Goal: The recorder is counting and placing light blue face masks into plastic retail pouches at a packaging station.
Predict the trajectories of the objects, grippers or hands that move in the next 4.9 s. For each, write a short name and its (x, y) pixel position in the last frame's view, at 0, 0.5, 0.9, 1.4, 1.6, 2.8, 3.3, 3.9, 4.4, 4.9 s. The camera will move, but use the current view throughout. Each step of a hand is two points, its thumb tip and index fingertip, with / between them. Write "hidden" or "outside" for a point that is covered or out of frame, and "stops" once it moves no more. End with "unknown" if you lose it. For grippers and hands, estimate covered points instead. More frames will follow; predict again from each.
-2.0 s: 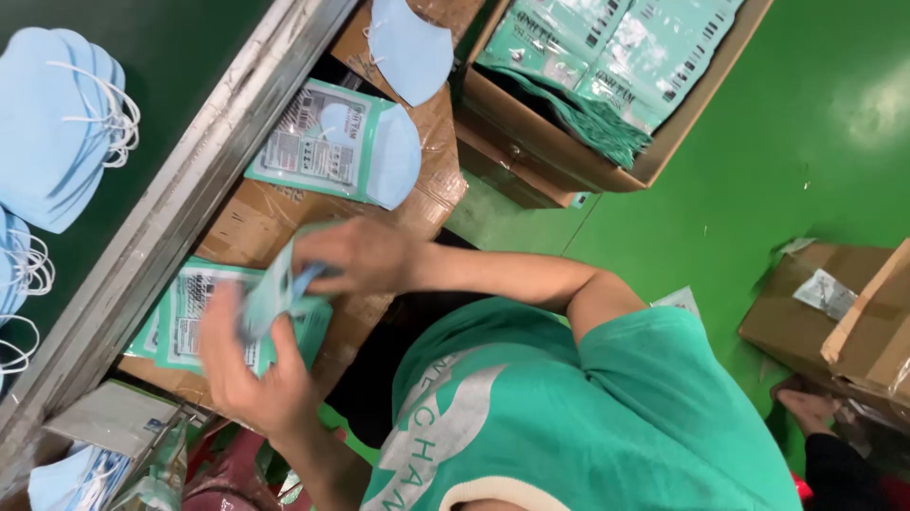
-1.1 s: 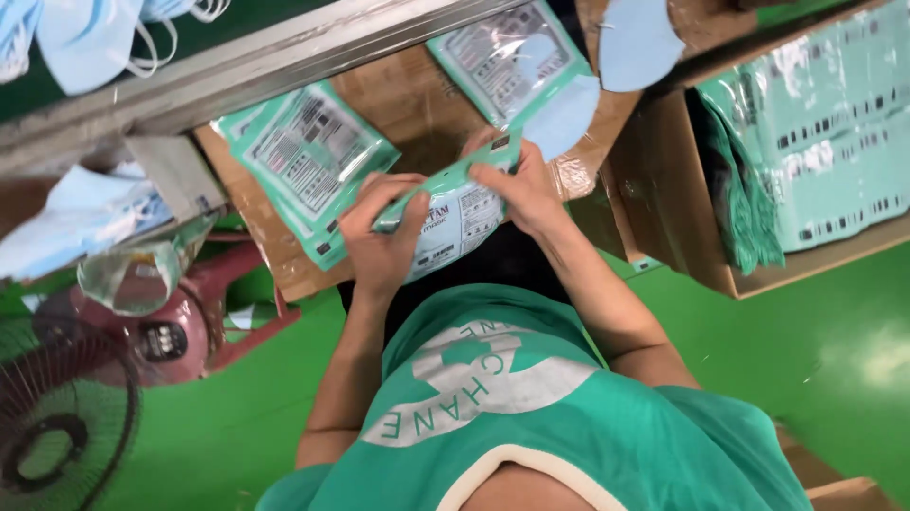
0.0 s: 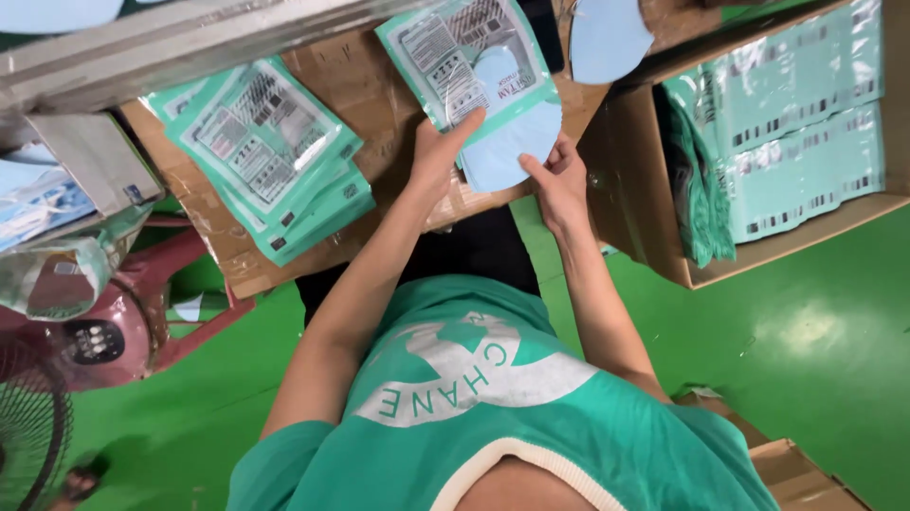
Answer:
green plastic mask pouch: (466, 64) (461, 84) (465, 87) (448, 156) (506, 146) (485, 190) outside hidden hidden hidden
stack of light blue masks: (508, 128) (503, 118) (472, 76) (438, 158) (498, 156) (458, 204) hidden hidden hidden hidden
stack of light blue masks: outside outside outside outside outside outside outside outside (518, 94) (510, 112)
left hand: (478, 113)/(476, 106) (479, 146)/(479, 136) (499, 176)/(504, 172) (501, 168)/(497, 153) (449, 132)/(452, 128) (430, 183)/(426, 173) (365, 147)/(321, 104) (387, 21)/outside (494, 128)/(457, 44) (509, 131)/(451, 49)
right hand: (524, 156)/(539, 127) (522, 154)/(514, 142) (506, 129)/(501, 120) (504, 178)/(514, 166) (589, 136)/(609, 113) (462, 171)/(464, 152) unknown

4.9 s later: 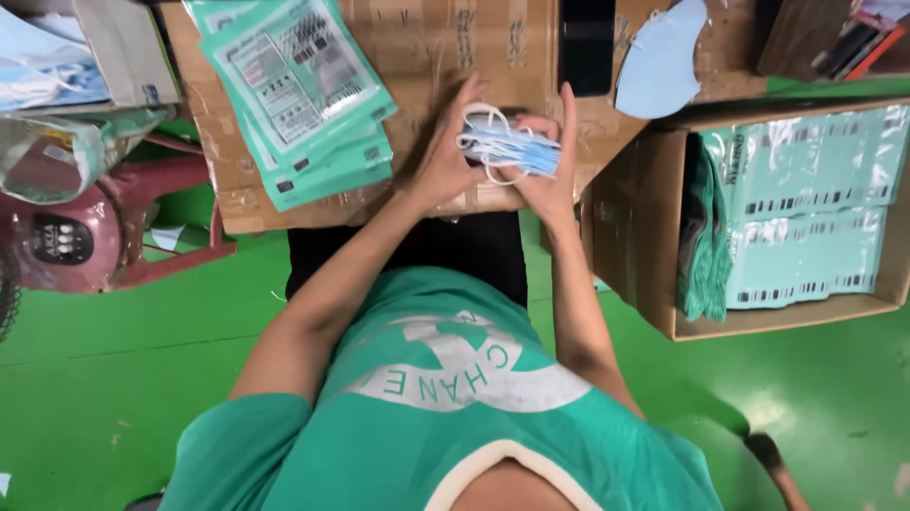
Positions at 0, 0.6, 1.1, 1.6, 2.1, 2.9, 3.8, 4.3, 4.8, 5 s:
green plastic mask pouch: (299, 74) (277, 86) (273, 70) (287, 67) (261, 76) (391, 73) (445, 99) (433, 93) (466, 110) (459, 108)
stack of light blue masks: (512, 146) (520, 90) (381, 118) (442, 89) (351, 128) (410, 149) (454, 149) (451, 111) (490, 101) (473, 101)
left hand: (509, 164)/(478, 70) (374, 136)/(370, 122) (364, 126)/(367, 105) (353, 115)/(354, 97) (322, 103)/(352, 90) (372, 121)/(374, 103) (427, 146)/(424, 126) (447, 161)/(442, 141) (460, 202)/(463, 197) (474, 229)/(471, 226)
right hand: (488, 159)/(562, 78) (547, 102)/(553, 77) (413, 101)/(406, 80) (478, 76)/(462, 63) (397, 102)/(387, 88) (417, 135)/(418, 116) (488, 143)/(486, 119) (481, 154)/(470, 146) (503, 136)/(496, 117) (504, 142)/(498, 130)

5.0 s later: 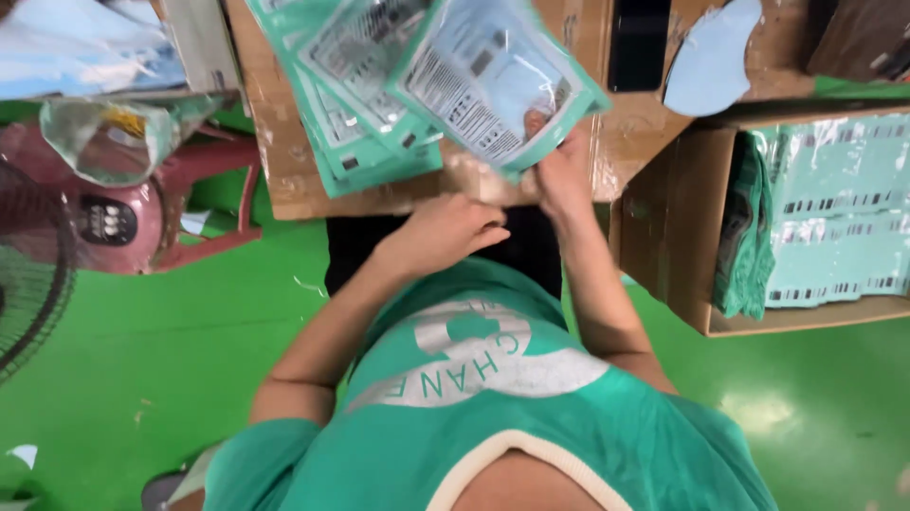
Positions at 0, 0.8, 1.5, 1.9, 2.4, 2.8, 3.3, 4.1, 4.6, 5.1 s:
green plastic mask pouch: (498, 82) (519, 150) (521, 161) (543, 147) (604, 79) (580, 110) outside hidden hidden hidden
stack of light blue masks: (509, 78) (508, 157) (516, 175) (535, 158) (598, 85) (573, 126) outside hidden hidden hidden
stack of light blue masks: hidden hidden hidden hidden hidden hidden hidden (596, 153) (558, 140) (572, 117)
left hand: (505, 209)/(502, 206) (501, 113)/(502, 101) (490, 129)/(489, 127) (526, 117)/(519, 104) (571, 55)/(573, 45) (530, 63)/(528, 54) outside (560, 162)/(586, 118) (551, 176)/(537, 80) (538, 148)/(533, 82)
right hand: (536, 123)/(529, 112) (544, 158)/(548, 139) (579, 119)/(582, 118) (578, 116)/(584, 103) (664, 72)/(669, 72) (679, 67)/(671, 60) outside (564, 158)/(573, 125) (538, 163)/(607, 95) (573, 144)/(583, 121)

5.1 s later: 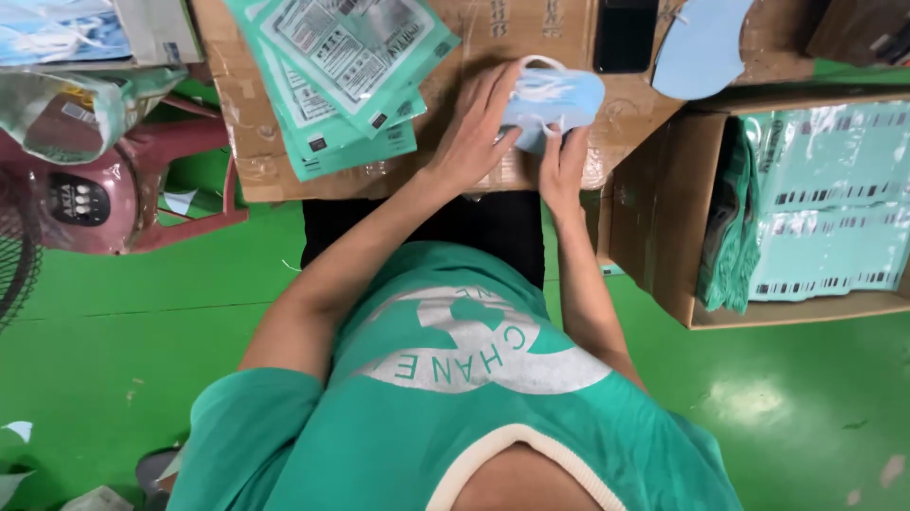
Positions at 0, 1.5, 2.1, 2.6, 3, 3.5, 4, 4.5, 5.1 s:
green plastic mask pouch: (355, 45) (372, 20) (351, 13) (487, 51) (565, 147) (524, 193) (521, 101) outside outside
stack of light blue masks: (552, 102) (454, 120) (413, 90) (420, 57) (459, 143) (453, 192) (507, 114) (631, 0) outside
green plastic mask pouch: hidden hidden hidden (347, 56) (347, 56) (347, 56) (347, 56) (307, 19) (315, 38)
pile of empty green pouches: (338, 82) (338, 82) (338, 82) (338, 82) (338, 82) (338, 82) (338, 82) (307, 32) (311, 50)
left hand: (515, 135)/(508, 65) (402, 88)/(396, 80) (400, 88)/(378, 66) (482, 193)/(488, 179) (421, 115)/(427, 125) (412, 137)/(415, 125) (428, 104)/(413, 59) (272, 69)/(239, 48) outside
right hand: (554, 130)/(565, 106) (454, 100)/(468, 91) (458, 105)/(465, 76) (503, 121)/(505, 99) (567, 132)/(596, 102) (522, 114)/(518, 116) (558, 65)/(569, 59) (378, 48)/outside (459, 51)/(438, 41)

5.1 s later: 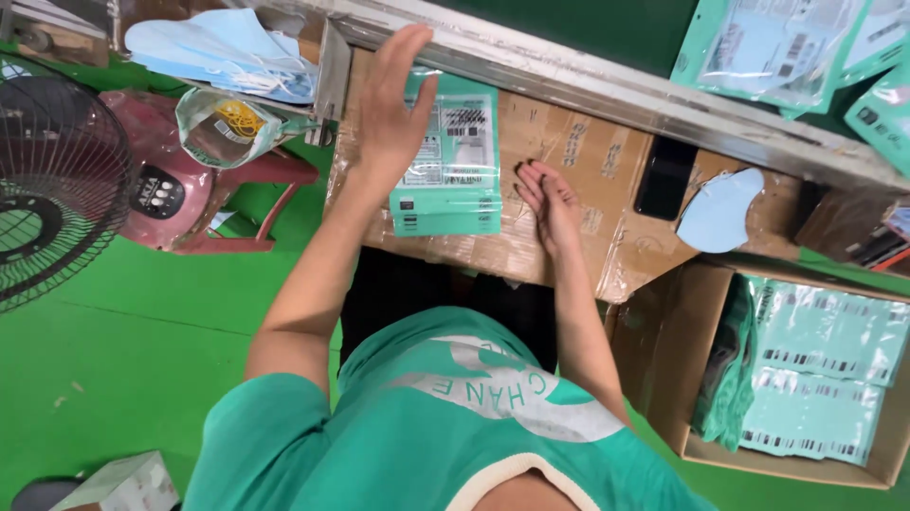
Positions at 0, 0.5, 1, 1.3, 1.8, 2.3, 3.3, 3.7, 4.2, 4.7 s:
green plastic mask pouch: (448, 142) (448, 142) (448, 142) (448, 142) (448, 142) (448, 142) (494, 153) (489, 94) (436, 69) (531, 173)
stack of light blue masks: hidden hidden hidden (615, 218) (590, 218) (602, 209) (506, 224) (523, 212) (504, 161) (555, 183)
left hand: (430, 79)/(426, 33) (449, 51)/(444, 10) outside (575, 207)/(614, 188) (559, 243)/(577, 170) (573, 229)/(570, 173) (496, 178)/(492, 173) (456, 175)/(454, 163) (486, 181)/(466, 149) (571, 223)/(586, 194)
right hand: (549, 174)/(534, 163) (549, 173)/(534, 160) (598, 181)/(612, 160) (602, 217)/(659, 182) (569, 233)/(647, 200) (596, 230)/(614, 212) (512, 206)/(521, 195) (540, 201)/(552, 183) (521, 206)/(509, 182) (565, 211)/(579, 190)

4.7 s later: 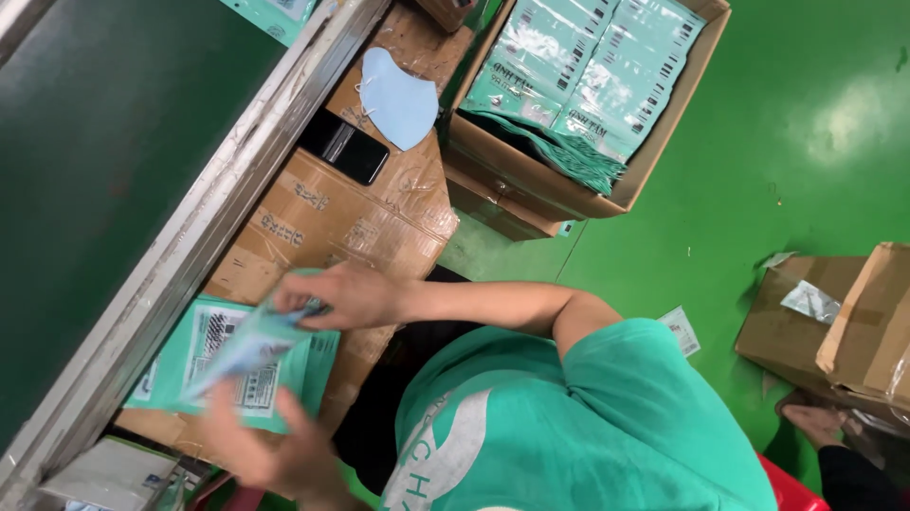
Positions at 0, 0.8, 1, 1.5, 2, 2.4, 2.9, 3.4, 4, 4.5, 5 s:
green plastic mask pouch: (256, 341) (329, 326) (344, 321) (236, 103) hidden hidden hidden hidden hidden hidden hidden
stack of light blue masks: (256, 348) (353, 334) (354, 333) (230, 109) hidden hidden hidden hidden hidden hidden hidden
stack of light blue masks: hidden hidden hidden hidden hidden hidden hidden (337, 255) (373, 209) (366, 208) (370, 201)
pile of empty green pouches: (235, 362) (235, 362) (235, 362) (220, 351) (231, 338) (224, 348) (226, 362) stops
left hand: (281, 381)/(245, 375) (275, 366)/(273, 373) (297, 355)/(285, 354) (225, 375)/(178, 389) (225, 372)/(210, 366) (219, 376)/(214, 371) (84, 266)/(74, 277) (364, 265)/(361, 255) (383, 233)/(313, 202) (398, 232)/(305, 204) (396, 225)/(321, 206)
right hand: (296, 331)/(277, 312) (321, 268)/(325, 245) (340, 262)/(339, 253) (227, 128)/(219, 97) (280, 312)/(250, 279) (278, 318)/(250, 288) (298, 258)/(280, 245) (354, 223)/(320, 204) (375, 215)/(357, 135) (370, 236)/(352, 141) (381, 238)/(363, 144)

